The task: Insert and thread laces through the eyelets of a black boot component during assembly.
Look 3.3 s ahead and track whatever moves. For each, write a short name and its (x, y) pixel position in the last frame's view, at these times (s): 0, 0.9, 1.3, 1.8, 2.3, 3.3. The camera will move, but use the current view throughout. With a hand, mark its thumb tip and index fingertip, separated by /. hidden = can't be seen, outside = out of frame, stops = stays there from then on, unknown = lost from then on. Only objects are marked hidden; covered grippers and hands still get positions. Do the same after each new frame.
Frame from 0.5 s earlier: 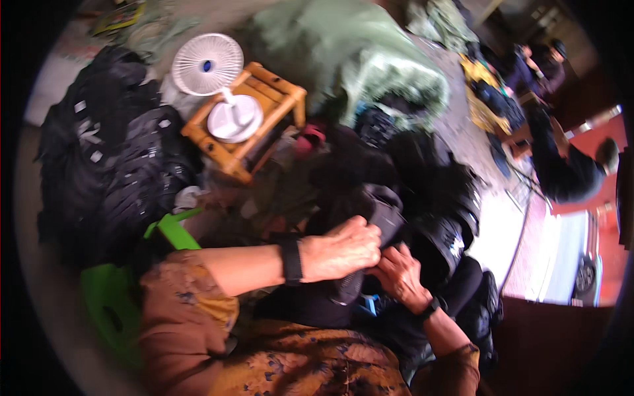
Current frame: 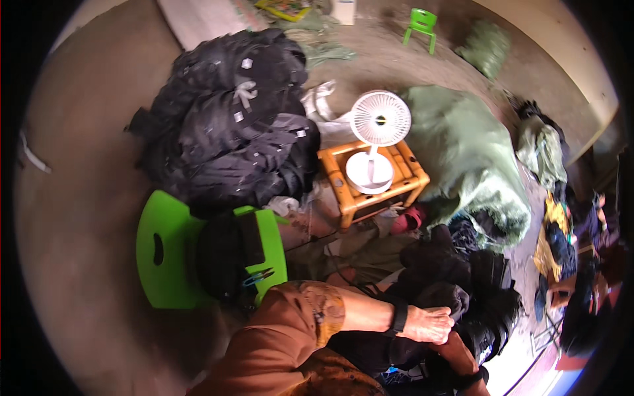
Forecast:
black boot upper: (434, 309) (430, 313) (414, 312) (430, 316) (441, 332) (427, 318)
black shoelace: hidden (466, 382) (475, 367) (402, 330) (476, 324) (427, 364)
left hand: (436, 342)/(435, 338) (419, 332)/(417, 330) (402, 313)/(403, 312) (455, 314)/(449, 317) (476, 321)/(477, 318) (397, 345)/(432, 322)

